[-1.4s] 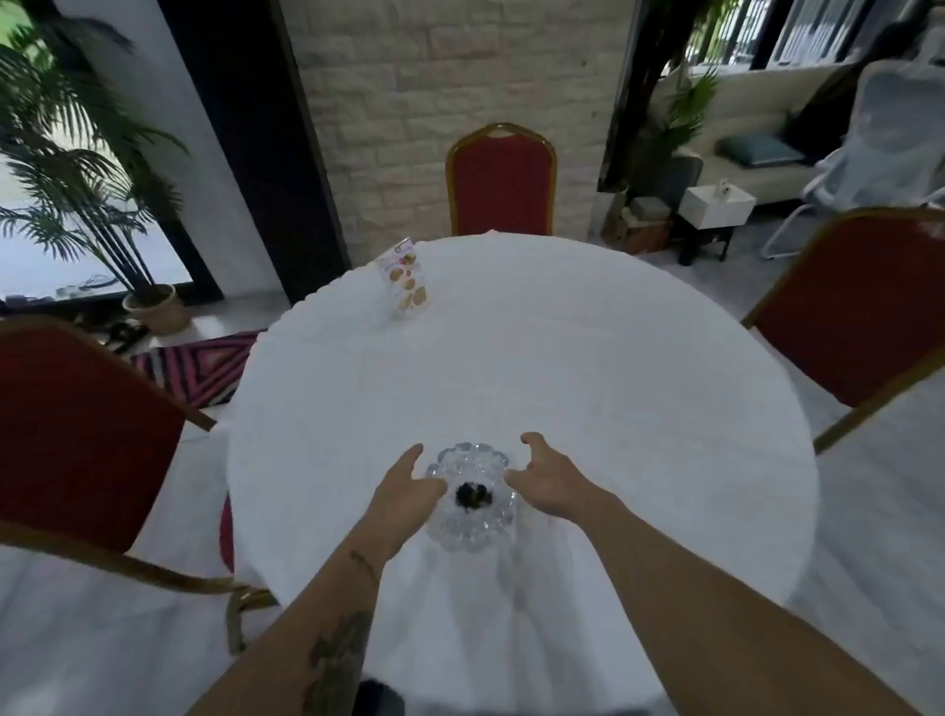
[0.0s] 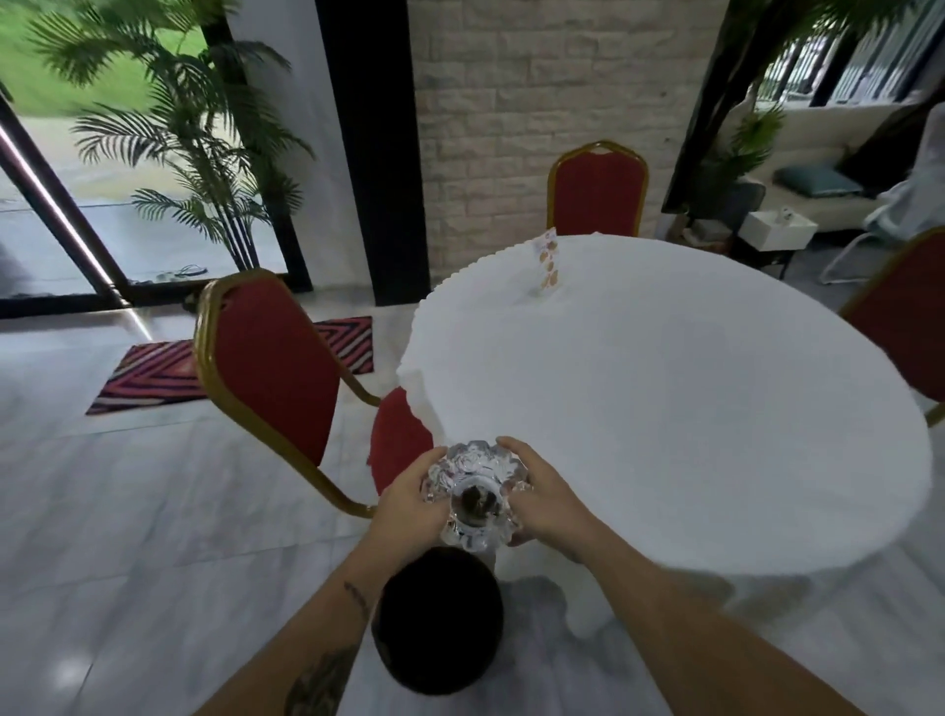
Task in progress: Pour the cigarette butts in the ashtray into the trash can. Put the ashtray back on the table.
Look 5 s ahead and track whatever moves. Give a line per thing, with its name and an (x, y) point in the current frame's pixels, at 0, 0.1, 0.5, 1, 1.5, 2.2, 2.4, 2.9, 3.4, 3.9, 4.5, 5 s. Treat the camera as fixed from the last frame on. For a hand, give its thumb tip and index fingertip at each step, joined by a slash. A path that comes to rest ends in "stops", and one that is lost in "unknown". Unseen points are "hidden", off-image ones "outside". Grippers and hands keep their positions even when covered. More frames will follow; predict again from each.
clear glass ashtray: (475, 496) (452, 510) (413, 562) (417, 590) (427, 599) (436, 608) (437, 608) (436, 597) (427, 593) (422, 597) (420, 590) (419, 603)
dark clump of cigarette butts: (475, 502) (452, 518) (413, 570) (417, 591) (427, 597) hidden hidden hidden hidden hidden hidden hidden
left hand: (466, 498)/(472, 453) (446, 511)/(445, 467) (402, 557)/(399, 524) (393, 589)/(403, 560) (410, 600)/(409, 585) (415, 619)/(428, 590) (417, 618)/(429, 591) (412, 607)/(424, 586) (403, 596)/(413, 576) (399, 599)/(411, 580) (401, 596)/(413, 573) (392, 589)/(399, 575)
right hand: (507, 494)/(492, 442) (486, 513)/(471, 459) (419, 555)/(425, 521) (445, 579)/(433, 547) (450, 588)/(438, 563) (461, 611)/(443, 587) (460, 613)/(443, 591) (460, 598)/(440, 586) (446, 591)/(430, 577) (440, 592)/(426, 580) (448, 585)/(427, 564) (441, 586)/(429, 562)

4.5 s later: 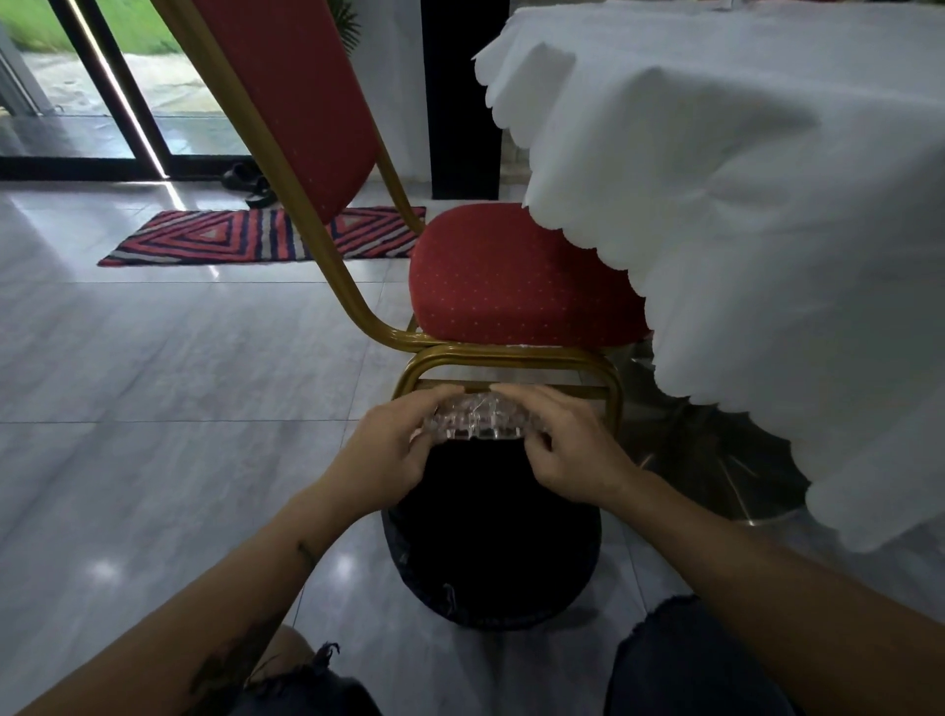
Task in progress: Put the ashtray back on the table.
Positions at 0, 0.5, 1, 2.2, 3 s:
clear glass ashtray: (480, 416) (470, 461) (452, 432) outside outside
left hand: (441, 428)/(468, 388) (424, 436)/(438, 418) (402, 405)/(419, 385) outside outside
right hand: (530, 428)/(494, 383) (508, 445)/(491, 403) (487, 410)/(466, 364) outside outside

